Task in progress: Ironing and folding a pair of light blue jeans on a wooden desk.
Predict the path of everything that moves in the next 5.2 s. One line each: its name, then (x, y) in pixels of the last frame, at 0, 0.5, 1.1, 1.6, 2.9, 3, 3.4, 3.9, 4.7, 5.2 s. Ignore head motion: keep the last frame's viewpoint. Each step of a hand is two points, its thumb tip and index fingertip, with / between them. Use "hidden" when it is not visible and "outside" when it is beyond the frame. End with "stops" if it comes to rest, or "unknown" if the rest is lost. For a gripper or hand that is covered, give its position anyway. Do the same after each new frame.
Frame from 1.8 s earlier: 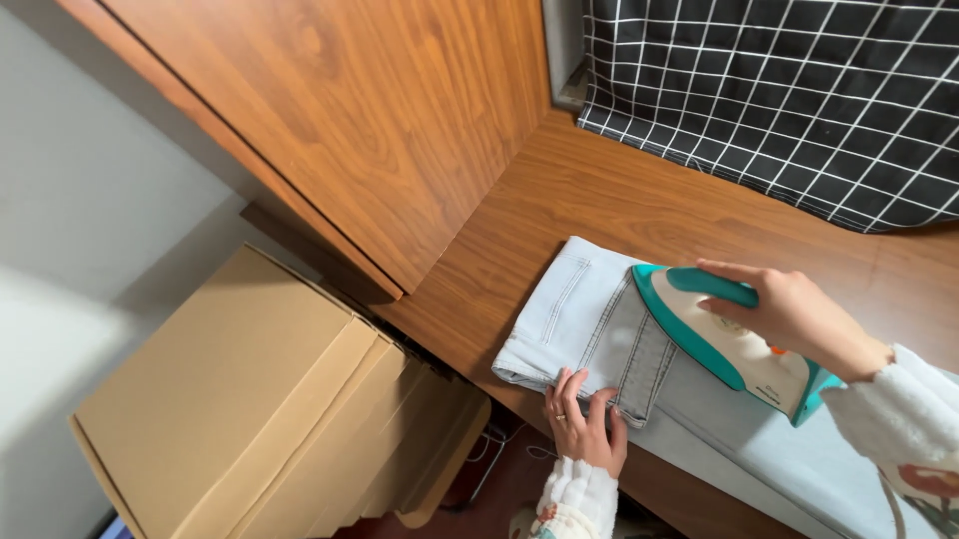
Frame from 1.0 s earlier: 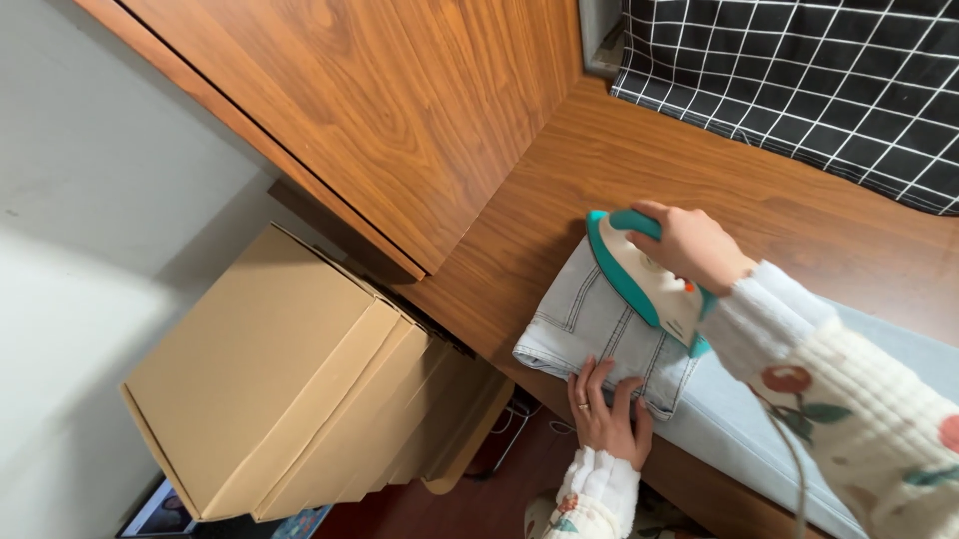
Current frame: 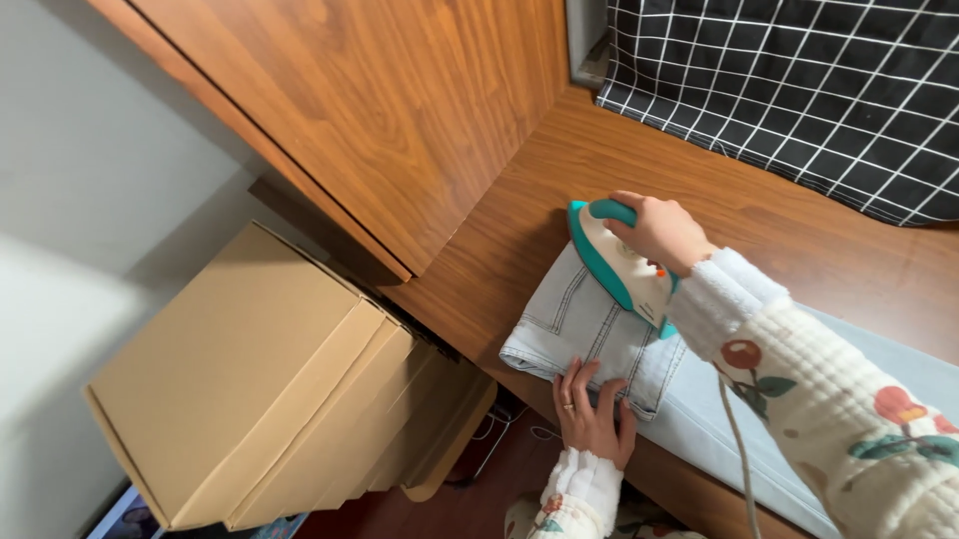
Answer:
teal and white iron: (622, 262) (707, 327) (627, 252) (710, 331) (632, 335) (635, 336) (566, 305) (632, 339) (600, 326) (599, 323)
right hand: (607, 220)/(613, 197) (691, 293)/(687, 255) (612, 210)/(617, 186) (697, 304)/(697, 261) (609, 305)/(602, 274) (615, 307)/(607, 276) (540, 274)/(542, 247) (610, 314)/(602, 282) (573, 298)/(569, 268) (575, 300)/(569, 271)

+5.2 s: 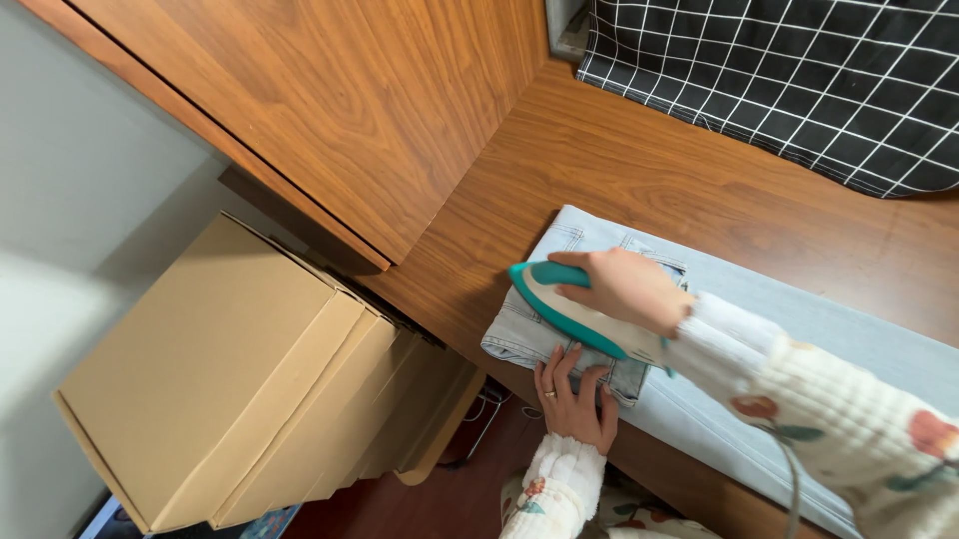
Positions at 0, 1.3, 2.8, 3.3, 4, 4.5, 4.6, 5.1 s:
teal and white iron: (583, 311) (568, 302) (609, 307) (634, 255) (623, 331) (668, 348) (668, 341) (733, 327)
left hand: (601, 386)/(606, 373) (599, 386)/(604, 374) (601, 385)/(607, 375) (606, 386)/(607, 374) (605, 387)/(607, 380) (601, 388)/(606, 381) (601, 389)/(606, 382) (588, 388)/(578, 374)
right hand: (557, 288)/(551, 258) (540, 275)/(537, 246) (595, 285)/(588, 247) (615, 217)/(617, 186) (606, 308)/(593, 277) (669, 330)/(657, 287) (666, 322)/(657, 281) (721, 301)/(713, 262)

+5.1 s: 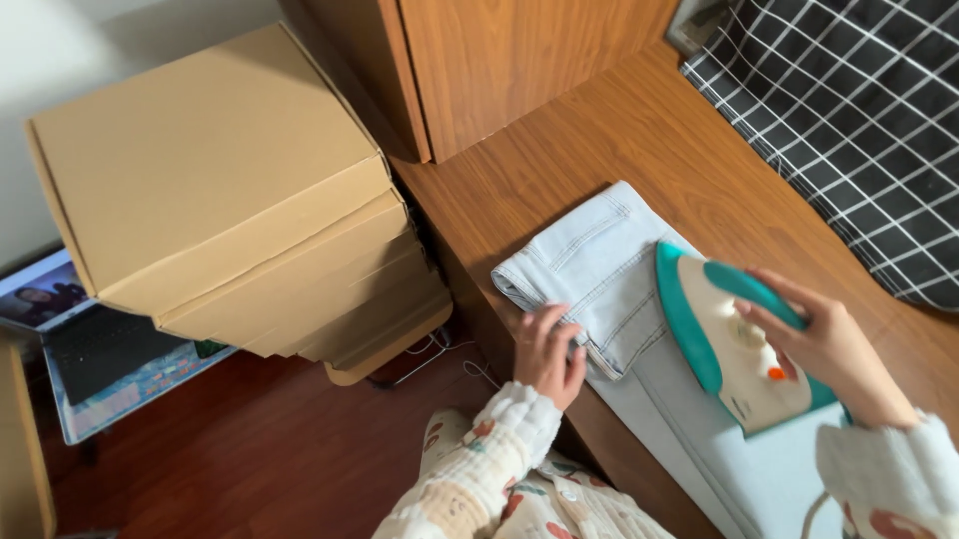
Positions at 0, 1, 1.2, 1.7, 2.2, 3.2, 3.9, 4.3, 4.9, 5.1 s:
teal and white iron: (734, 337) (639, 342) (621, 326) (593, 304) (632, 334) (665, 349) (626, 309) (715, 404) (572, 219) (507, 157)
left hand: (575, 342)/(571, 326) (559, 351)/(544, 312) (561, 350)/(548, 316) (562, 351)/(546, 319) (560, 352)/(546, 313) (559, 356)/(544, 315) (553, 355)/(541, 316) (541, 366)/(535, 343) (537, 289)/(542, 285) (475, 239)/(477, 231)
right hand: (739, 309)/(742, 275) (645, 315)/(637, 274) (623, 299)/(610, 260) (592, 271)/(585, 237) (636, 313)/(623, 275) (664, 327)/(658, 287) (618, 285)/(614, 254) (704, 407)/(708, 347) (514, 363)/(550, 299) (580, 341)/(619, 296)

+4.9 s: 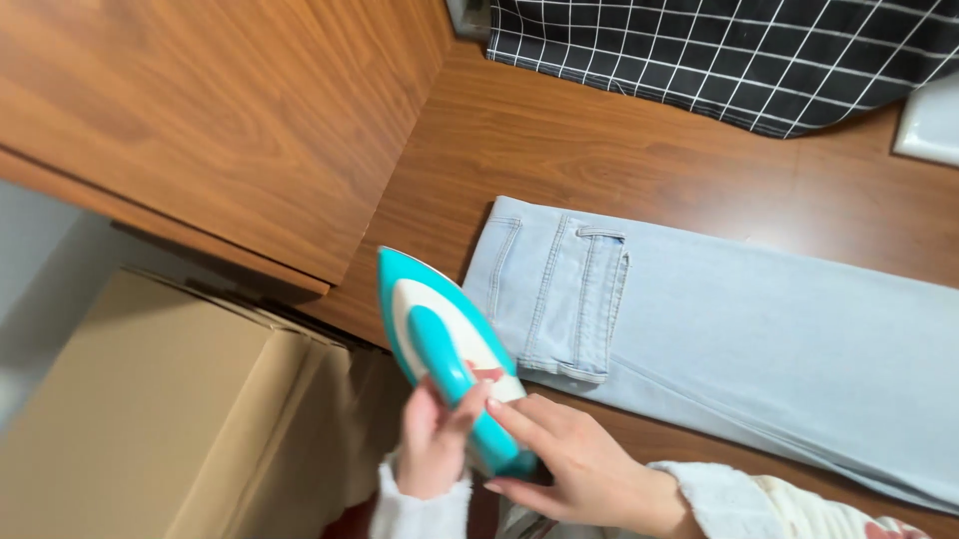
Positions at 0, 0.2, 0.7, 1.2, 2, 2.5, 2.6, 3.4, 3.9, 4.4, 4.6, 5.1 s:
teal and white iron: (450, 356) (370, 302) (358, 205) (362, 228) stops
light blue jeans: (712, 332) (712, 332) (712, 332) (712, 332) (697, 338) (673, 326) (672, 324) (674, 326) (656, 314) stops
left hand: (482, 386)/(488, 368) (407, 364)/(405, 353) (379, 280)/(390, 279) (391, 272)/(380, 282) (495, 293)/(492, 282) (544, 261)/(532, 250) (563, 264)/(549, 250) (525, 254)/(528, 218) (552, 251)/(554, 199) (522, 311)/(516, 265) (503, 312)/(492, 270) (376, 297)/(350, 280)
right hand: (502, 477)/(494, 400) (558, 381)/(563, 319) (590, 349)/(613, 320) (604, 345)/(629, 325) (540, 317)/(582, 308) (553, 279)/(560, 286) (563, 281)/(563, 290) (591, 326)/(614, 326) (571, 244)/(601, 207) (554, 341)/(583, 301) (549, 345)/(577, 304) (557, 338)/(586, 305)

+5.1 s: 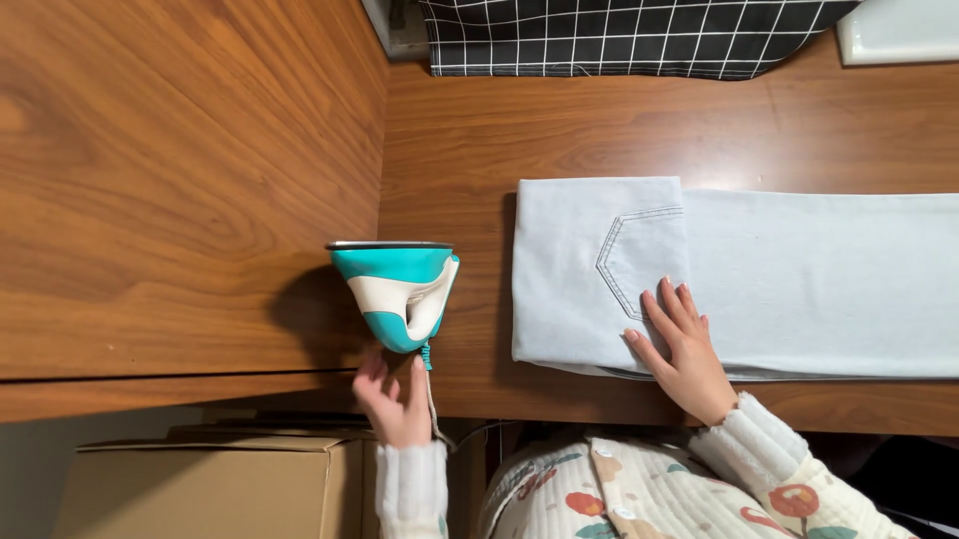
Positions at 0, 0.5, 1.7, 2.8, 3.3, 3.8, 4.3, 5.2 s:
teal and white iron: (397, 293) (455, 320) (580, 239) (568, 271) (708, 299) (570, 277) (750, 324) (661, 330)
left hand: (419, 364)/(379, 356) (465, 343)/(480, 352) (627, 340)/(637, 334) (633, 344)/(621, 340) (646, 351)/(623, 359) (633, 353)/(623, 358) (641, 358)/(623, 365) (550, 370)/(549, 384)
right hand: (634, 337)/(643, 293) (750, 340)/(736, 321) (567, 235)/(545, 200) (557, 265)/(532, 241) (732, 289)/(679, 256) (561, 267)/(535, 245) (772, 304)/(711, 275) (662, 317)/(617, 288)

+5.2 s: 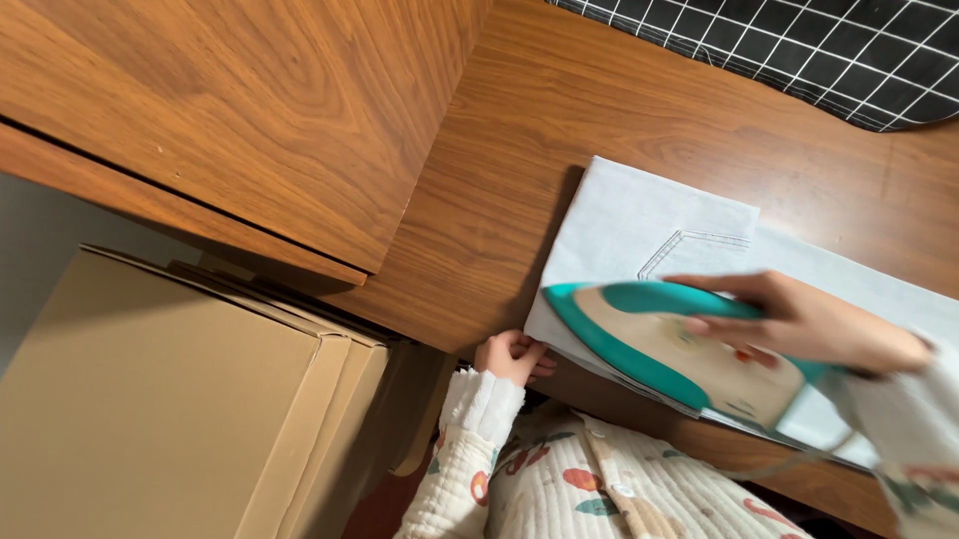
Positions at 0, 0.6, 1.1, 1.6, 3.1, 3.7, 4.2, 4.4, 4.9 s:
teal and white iron: (686, 344) (704, 337) (664, 316) (693, 375) (614, 274) (737, 341) (684, 301) (637, 277) (717, 317)
left hand: (546, 342)/(540, 355) (536, 349)/(535, 358) (536, 343)/(529, 357) (532, 342)/(529, 356) (551, 328)/(533, 354) (543, 330)/(515, 361) (577, 310)/(569, 313) (573, 313)/(562, 319) (569, 314)/(561, 318)
right hand: (690, 333)/(652, 289) (733, 348)/(693, 291) (674, 305)/(636, 280) (729, 394)/(692, 335) (608, 265)/(590, 230) (749, 339)/(723, 291) (689, 294)/(672, 252) (635, 268)/(615, 228) (721, 305)/(703, 258)

